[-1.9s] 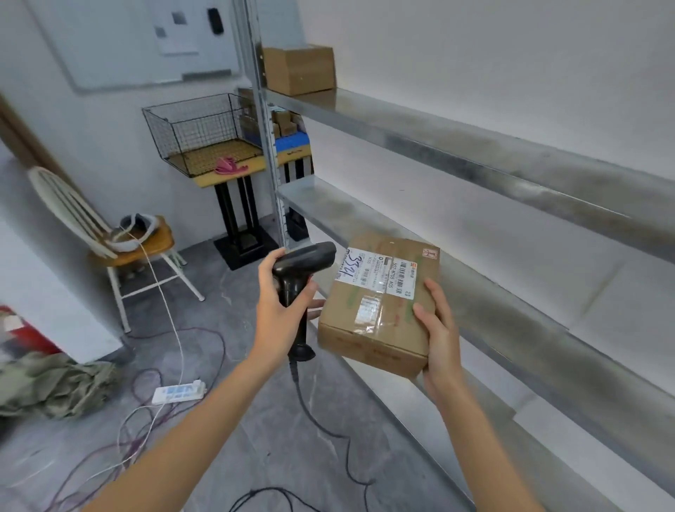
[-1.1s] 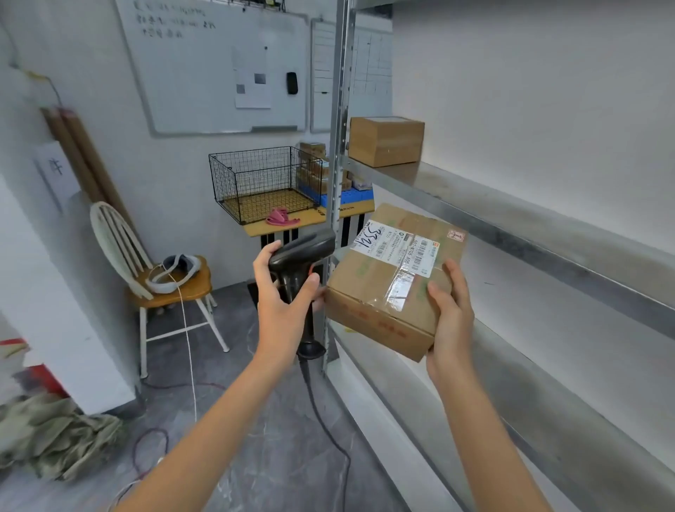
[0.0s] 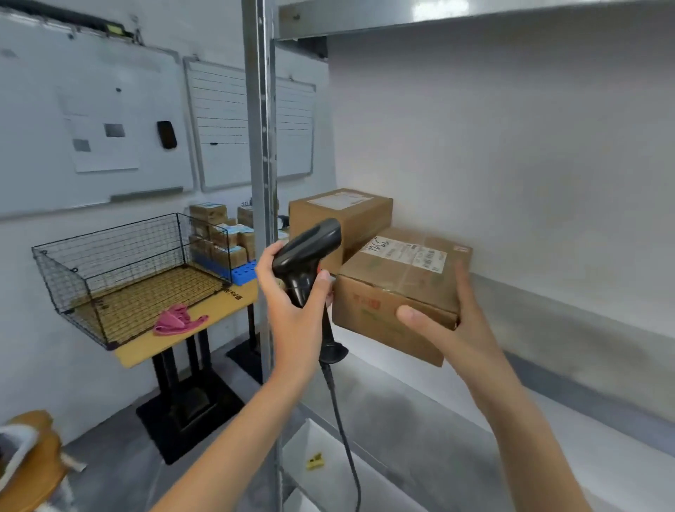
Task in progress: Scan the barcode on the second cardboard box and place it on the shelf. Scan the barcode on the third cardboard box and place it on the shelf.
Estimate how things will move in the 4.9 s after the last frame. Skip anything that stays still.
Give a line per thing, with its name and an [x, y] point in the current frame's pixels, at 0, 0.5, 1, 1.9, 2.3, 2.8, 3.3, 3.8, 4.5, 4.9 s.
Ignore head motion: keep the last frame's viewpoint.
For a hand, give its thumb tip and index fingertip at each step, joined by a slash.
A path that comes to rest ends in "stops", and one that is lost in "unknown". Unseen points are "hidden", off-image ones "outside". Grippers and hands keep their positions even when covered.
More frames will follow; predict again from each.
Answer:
black corded barcode scanner: [304, 269] [321, 248] [471, 269] hidden hidden hidden hidden hidden hidden hidden
flat cardboard box with handwritten label and red print: [403, 290] [382, 249] [385, 245] hidden hidden hidden hidden hidden hidden hidden
left hand: [324, 275]/[288, 243] [341, 257]/[310, 225] [484, 291]/[469, 238] unknown
right hand: [397, 309]/[450, 251] [390, 272]/[434, 243] [526, 317]/[598, 281] unknown

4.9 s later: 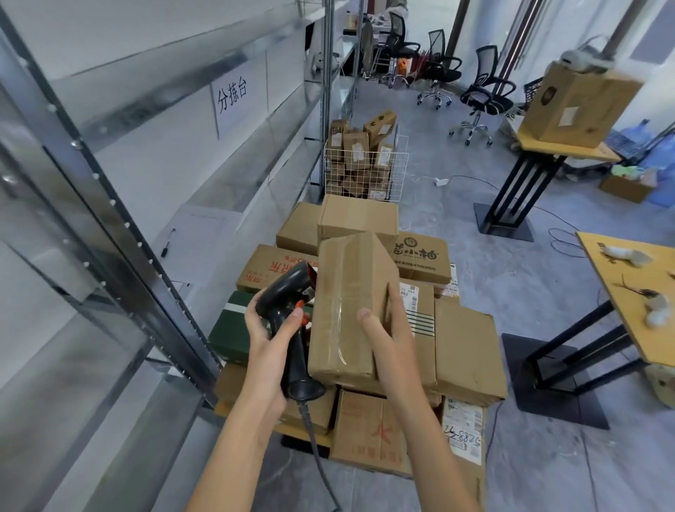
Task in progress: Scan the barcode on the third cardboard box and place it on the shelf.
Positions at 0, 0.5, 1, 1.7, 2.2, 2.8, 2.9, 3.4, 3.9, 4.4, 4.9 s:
black corded barcode scanner: [286, 311] [276, 306] [248, 311] [207, 298] [224, 305] [223, 307] [226, 305] [228, 304] [216, 304] [36, 406] hidden
cardboard box with white and blue label: [353, 308] [344, 295] [322, 295] [332, 275] [337, 228] [330, 239] [330, 241] [333, 237] [320, 241] [215, 292] outside
left hand: [302, 309]/[274, 287] [293, 309]/[260, 282] [265, 311]/[232, 292] [235, 307]/[190, 270] [241, 325]/[207, 284] [242, 327]/[209, 282] [245, 324]/[211, 283] [245, 328]/[217, 283] [236, 324]/[200, 282] [87, 402]/outside unknown
right hand: [352, 311]/[386, 277] [304, 318]/[384, 268] [326, 312]/[359, 255] [341, 296]/[376, 248] [328, 262]/[367, 218] [321, 274]/[358, 228] [322, 276]/[358, 230] [325, 271]/[363, 229] [312, 274]/[349, 230] [237, 317]/[260, 256] outside

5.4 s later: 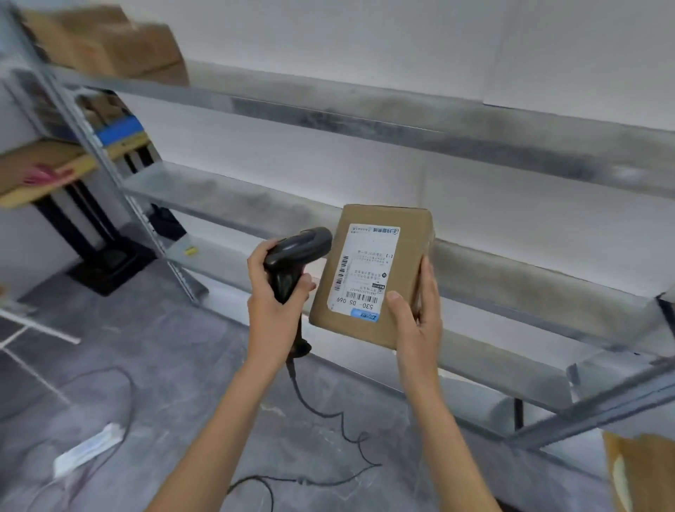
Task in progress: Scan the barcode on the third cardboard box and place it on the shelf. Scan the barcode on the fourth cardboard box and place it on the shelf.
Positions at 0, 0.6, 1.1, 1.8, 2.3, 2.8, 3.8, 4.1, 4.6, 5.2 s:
black corded barcode scanner: [290, 264] [95, 204] [55, 114] [73, 47] [66, 25] [100, 24] [374, 203] [444, 298] outside outside
cardboard box with white and blue label: [372, 274] [165, 194] [129, 100] [120, 31] [123, 27] [119, 22] hidden hidden hidden hidden
left hand: [308, 276]/[282, 239] [121, 212]/[73, 179] [84, 122]/[25, 90] [93, 52]/[48, 30] [87, 33]/[42, 8] [116, 37]/[82, 9] [373, 224]/[380, 178] [432, 317]/[458, 279] outside outside
right hand: [389, 291]/[424, 252] [230, 208]/[252, 176] [179, 115]/[199, 93] [131, 79]/[178, 45] [142, 67]/[181, 40] [156, 59]/[204, 40] [404, 306]/[484, 337] [454, 431]/outside outside outside

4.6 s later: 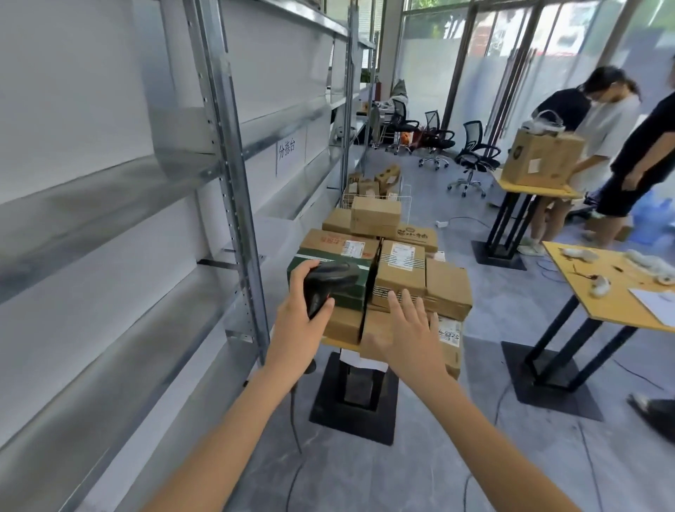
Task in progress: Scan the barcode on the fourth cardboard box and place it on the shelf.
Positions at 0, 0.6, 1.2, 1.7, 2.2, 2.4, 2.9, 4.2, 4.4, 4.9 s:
black corded barcode scanner: [325, 282] [342, 223] [345, 212] [333, 215] [278, 240] [259, 254] [205, 296] [145, 419] [150, 426] [152, 437]
small taped cardboard box with white and orange label: [376, 216] [376, 216] [376, 216] [373, 214] [318, 229] [298, 247] [255, 269] [218, 332] [220, 337] [216, 346]
left hand: [331, 299]/[319, 261] [347, 235]/[340, 207] [351, 224]/[343, 201] [339, 226]/[328, 204] [285, 236]/[259, 232] [268, 252]/[243, 248] [221, 290]/[184, 293] [171, 417]/[109, 421] [176, 423]/[118, 424] [179, 433]/[123, 432]
right hand: [366, 326]/[394, 286] [367, 259]/[383, 233] [363, 219]/[361, 194] [362, 220]/[359, 199] [315, 220]/[311, 208] [289, 238]/[289, 236] [245, 288]/[260, 245] [221, 365]/[215, 304] [220, 372]/[216, 309] [217, 381]/[210, 317]

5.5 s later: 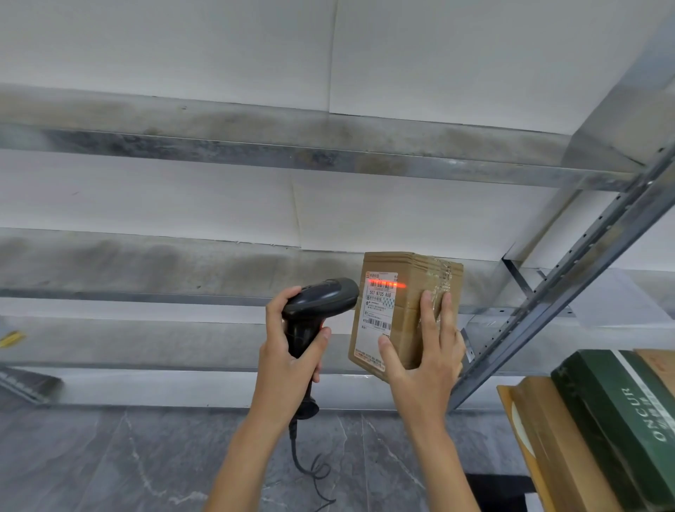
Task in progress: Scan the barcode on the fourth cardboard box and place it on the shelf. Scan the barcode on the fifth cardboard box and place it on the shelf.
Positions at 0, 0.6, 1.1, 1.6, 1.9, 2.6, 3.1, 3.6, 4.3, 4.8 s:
black corded barcode scanner: [311, 311] [302, 314] [139, 325] outside outside outside outside outside outside [49, 149]
small taped cardboard box with white and orange label: [406, 314] [404, 305] [271, 278] outside outside outside outside outside outside hidden
left hand: [325, 329]/[305, 291] [316, 331]/[291, 292] [164, 336]/[111, 307] outside outside outside outside outside outside [76, 177]/[23, 113]
right hand: [383, 337]/[430, 291] [384, 332]/[428, 284] [270, 302]/[301, 236] [25, 360]/[74, 259] outside outside outside outside outside/[7, 67] [159, 206]/[207, 182]

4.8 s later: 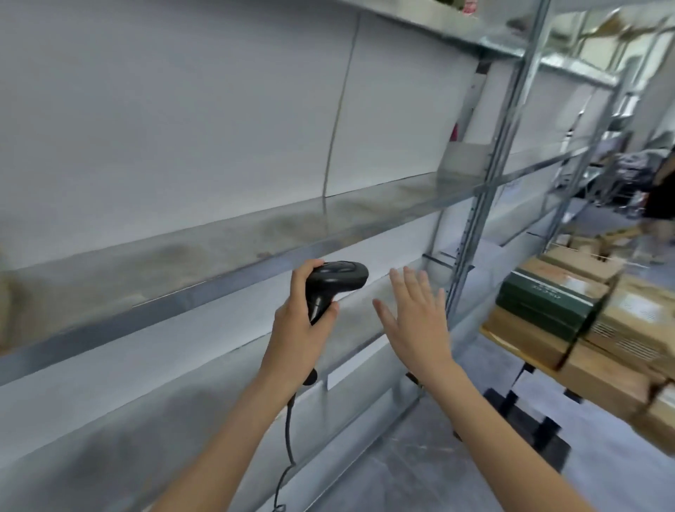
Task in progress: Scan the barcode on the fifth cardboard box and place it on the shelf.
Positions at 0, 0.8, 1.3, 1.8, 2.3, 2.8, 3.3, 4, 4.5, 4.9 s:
black corded barcode scanner: [329, 285] [582, 264] [617, 261] [609, 268] [618, 275] [619, 289] [619, 267] [528, 251] [471, 293] [463, 295]
cardboard box with green striped tape: [631, 322] [631, 322] [631, 322] [631, 322] [631, 322] [636, 322] [650, 297] [564, 252] [500, 282] [482, 292]
left hand: [339, 300]/[329, 262] [582, 278]/[584, 247] [618, 274]/[621, 246] [607, 283]/[615, 253] [620, 284]/[618, 264] [624, 298]/[617, 278] [629, 275]/[615, 256] [538, 252]/[513, 241] [473, 291]/[461, 280] [466, 304]/[460, 284]
right hand: [377, 295]/[395, 264] [613, 299]/[639, 275] [647, 298]/outside [633, 317]/[660, 309] [649, 313]/[674, 309] [650, 315]/[659, 315] [668, 290]/outside [580, 247]/[580, 227] [512, 278]/[506, 255] [495, 292]/[494, 261]

